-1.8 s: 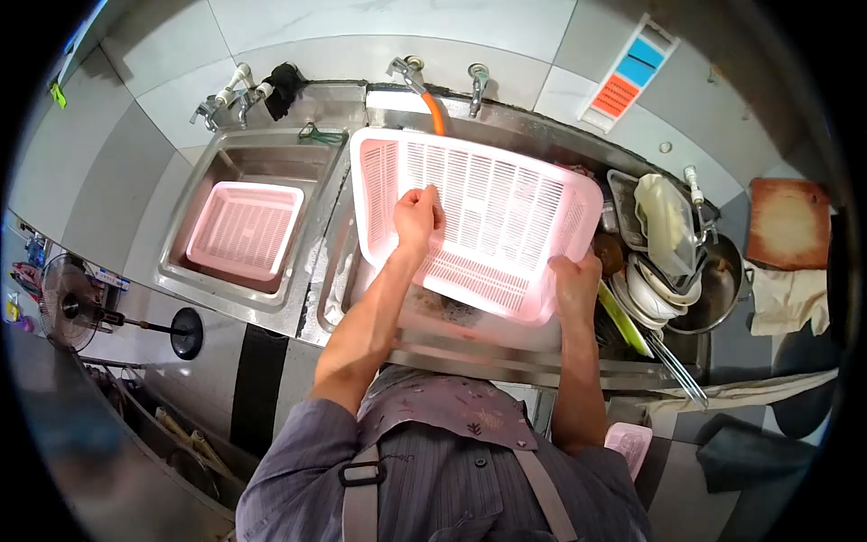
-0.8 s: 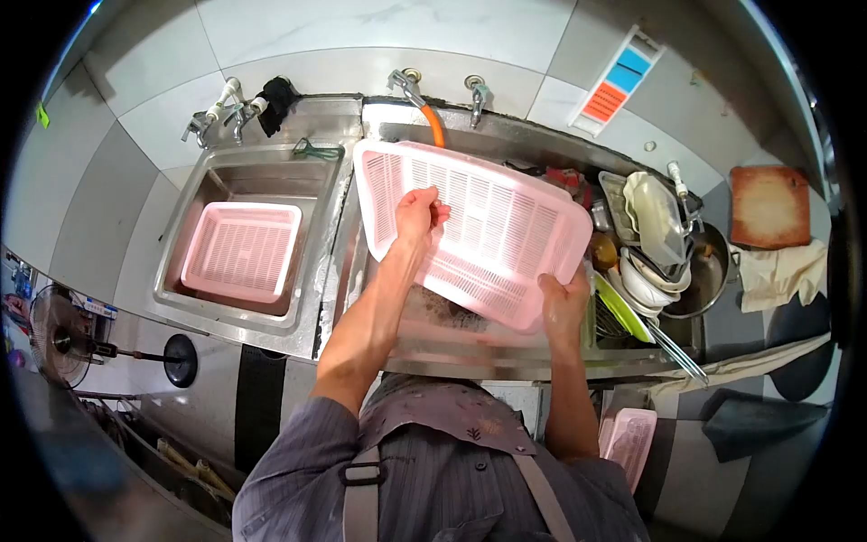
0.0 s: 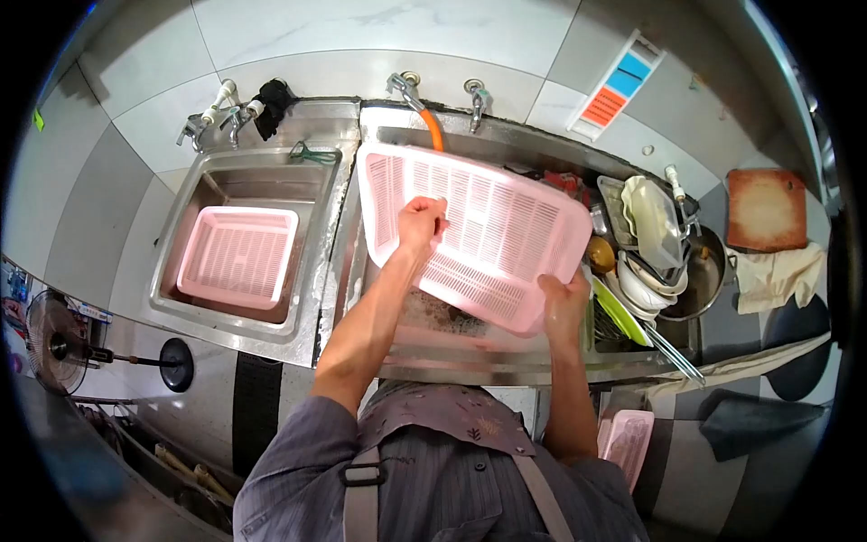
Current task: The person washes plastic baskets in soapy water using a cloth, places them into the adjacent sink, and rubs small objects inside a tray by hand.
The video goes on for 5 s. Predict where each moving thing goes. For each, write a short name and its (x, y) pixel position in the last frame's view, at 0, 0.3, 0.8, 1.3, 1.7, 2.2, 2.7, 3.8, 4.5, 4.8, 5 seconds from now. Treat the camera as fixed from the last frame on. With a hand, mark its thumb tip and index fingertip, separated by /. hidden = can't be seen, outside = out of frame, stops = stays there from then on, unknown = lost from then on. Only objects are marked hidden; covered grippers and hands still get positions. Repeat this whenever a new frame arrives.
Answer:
pink slotted plastic basket: (473, 233) (477, 231) (482, 227) (477, 279) (481, 259) (482, 255) (479, 251) (491, 216) (501, 225) (484, 222) (492, 227)
left hand: (446, 202)/(437, 205) (447, 206)/(439, 210) (447, 198)/(441, 209) (412, 249)/(403, 237) (385, 223)/(396, 237) (411, 229)/(425, 236) (395, 218)/(415, 222) (384, 248)/(405, 247) (438, 238)/(424, 235) (475, 253)/(464, 248) (436, 245)/(421, 241)
right hand: (546, 275)/(549, 252) (547, 278)/(548, 254) (558, 271)/(557, 249) (551, 269)/(552, 263) (560, 251)/(556, 234) (571, 258)/(567, 240) (565, 258)/(562, 241) (572, 243)/(576, 227) (571, 257)/(578, 232) (557, 256)/(563, 230) (562, 262)/(567, 237)

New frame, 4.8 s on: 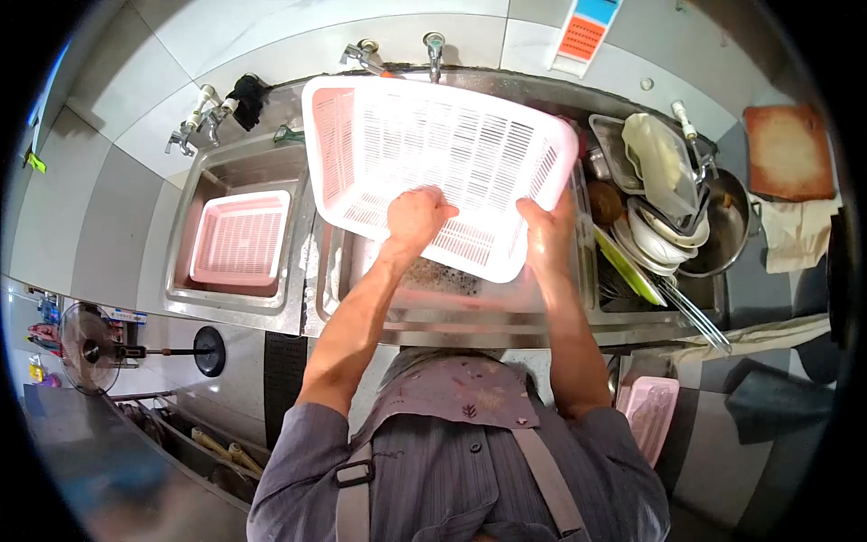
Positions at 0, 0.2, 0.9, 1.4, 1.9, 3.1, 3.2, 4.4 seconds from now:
pink slotted plastic basket: (436, 172) (446, 176) (459, 230) (457, 234) (462, 238) (467, 245) (469, 244) (452, 213)
left hand: (446, 207)/(435, 203) (407, 204)/(393, 202) (440, 263)/(434, 254) (445, 250)/(446, 243) (433, 271)/(434, 271) (447, 307)/(440, 300) (442, 307)/(440, 299) (440, 292)/(444, 278)
right hand: (524, 200)/(532, 171) (531, 207)/(536, 178) (534, 238)/(534, 228) (528, 242)/(533, 234) (533, 242)/(538, 238) (531, 229)/(540, 229) (529, 222)/(541, 225) (464, 188)/(442, 164)

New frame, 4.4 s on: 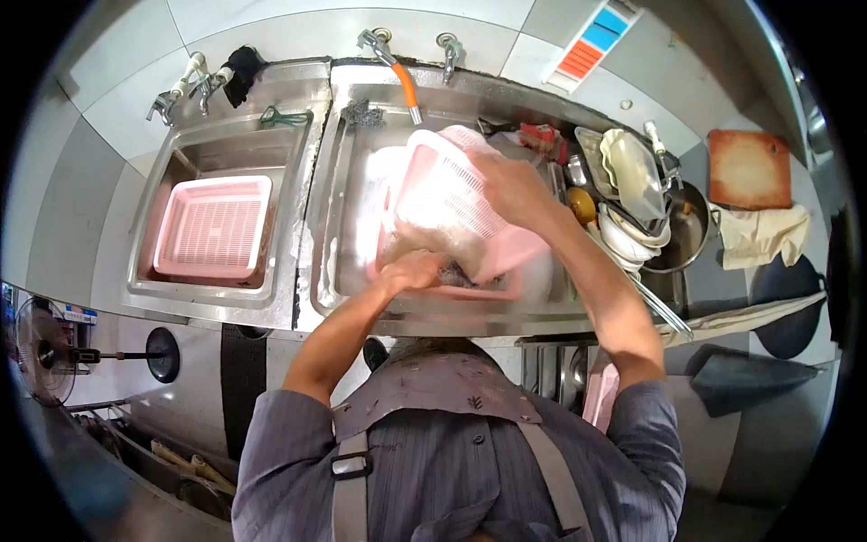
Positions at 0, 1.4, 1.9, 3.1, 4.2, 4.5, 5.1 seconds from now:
pink slotted plastic basket: (463, 206) (446, 205) (422, 227) (417, 167) (382, 189) (344, 201) (229, 213)
left hand: (439, 283)/(441, 270) (374, 216)/(372, 212) (365, 225)/(352, 227) (348, 184)/(344, 185) (294, 194)/(283, 207) (230, 230)/(208, 228) (232, 260)/(219, 254)
right hand: (490, 181)/(470, 157) (531, 206)/(530, 193) (500, 227)/(506, 222) (515, 187)/(522, 186) (461, 220)/(455, 221) (425, 211)/(419, 212) (321, 203)/(325, 190)

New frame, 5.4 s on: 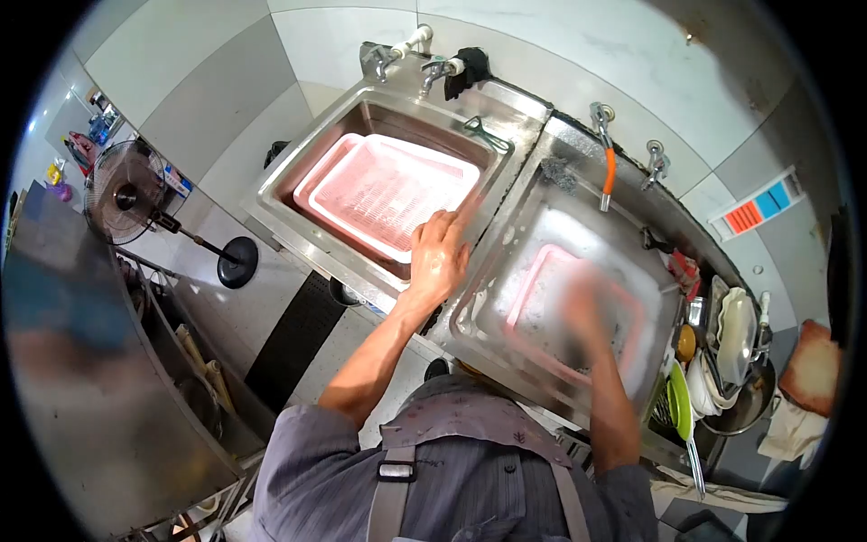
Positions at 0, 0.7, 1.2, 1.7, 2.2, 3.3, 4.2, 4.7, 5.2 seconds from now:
pink slotted plastic basket: (572, 317) (573, 319) (582, 321) (586, 320) (594, 325) (592, 325) (581, 325) (584, 322) (588, 326)
dark dishcloth: hidden (543, 331) (564, 308) (570, 330) (589, 311) (565, 348) (576, 345) (584, 306) (577, 286)
left hand: (464, 246)/(464, 221) (528, 286)/(518, 269) (543, 287)/(530, 287) (552, 283)/(534, 280) (562, 279)/(548, 279) (557, 286)/(547, 285) (546, 281)/(531, 277) (535, 288)/(524, 281) (543, 292)/(534, 283)
right hand: (570, 294)/(569, 285) (554, 352)/(554, 335) (548, 320)/(547, 302) (577, 319)/(575, 297) (565, 302)/(573, 277) (577, 337)/(585, 327) (573, 364)/(570, 349) (589, 285)/(593, 273) (590, 268)/(589, 254)

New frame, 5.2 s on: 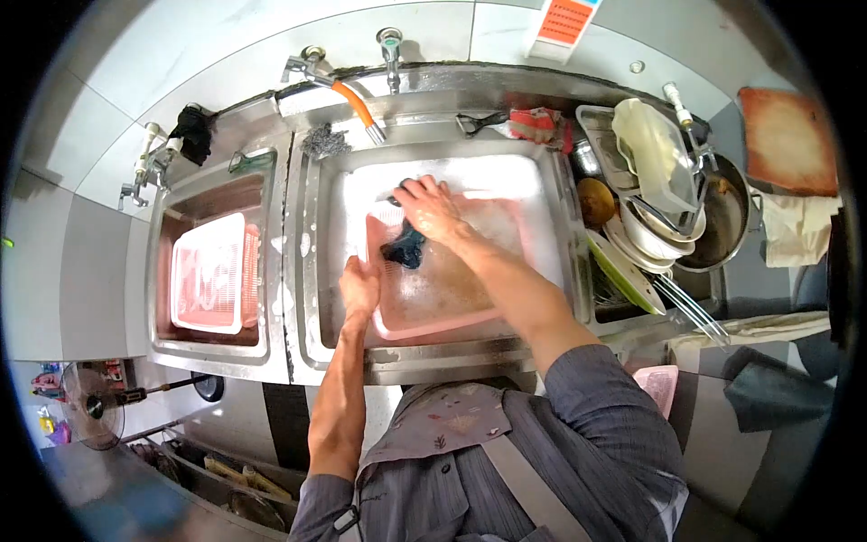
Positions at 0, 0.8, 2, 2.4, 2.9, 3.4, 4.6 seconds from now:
pink slotted plastic basket: (447, 266) (432, 252) (431, 255) (443, 259) (429, 254) (442, 253) (436, 248)
dark dishcloth: (406, 236) (498, 269) (393, 244) (391, 253) (464, 231) (397, 283) (384, 287)
left hand: (375, 267)/(365, 263) (363, 257)/(358, 257) (359, 243)/(368, 252) (371, 251)/(374, 253) (362, 253)/(364, 258) stops
right hand: (408, 209)/(398, 196) (521, 274)/(530, 266) (398, 232)/(410, 205) (385, 266)/(382, 241) (465, 236)/(471, 221) (386, 281)/(408, 270) (397, 273)/(395, 261)

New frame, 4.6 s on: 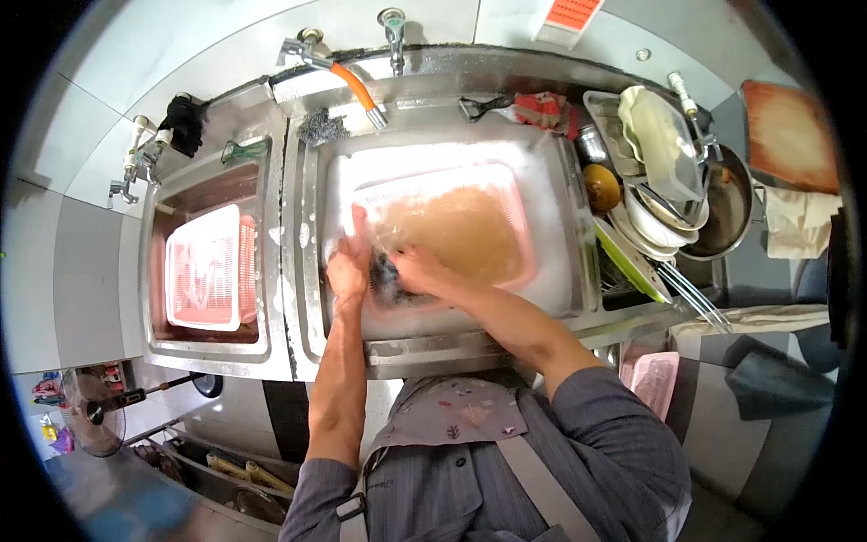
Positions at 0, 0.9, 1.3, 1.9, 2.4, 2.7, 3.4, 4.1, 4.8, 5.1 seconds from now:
pink slotted plastic basket: (440, 236) (435, 224) (432, 212) (423, 222) (436, 241) (426, 202) (407, 219) (391, 263) (388, 248) (383, 241)
dark dishcloth: (387, 276) (519, 241) (519, 232) (533, 220) (476, 238) (479, 254) (528, 227) (486, 255) (490, 234) (491, 225)
left hand: (365, 245)/(352, 245) (351, 209)/(334, 208) (316, 203)/(299, 209) (311, 220)/(299, 220) (352, 253)/(345, 248) (329, 224)/(324, 219) (313, 228)/(313, 224) (286, 270)/(292, 252) (296, 265)/(306, 257) (295, 257)/(305, 257)
right hand: (401, 262)/(398, 250) (535, 237)/(539, 215) (534, 229)/(540, 201) (544, 225)/(556, 196) (487, 248)/(486, 226) (494, 251)/(493, 229) (536, 219)/(544, 199) (494, 268)/(484, 249) (473, 257)/(477, 243) (494, 212)/(492, 196)

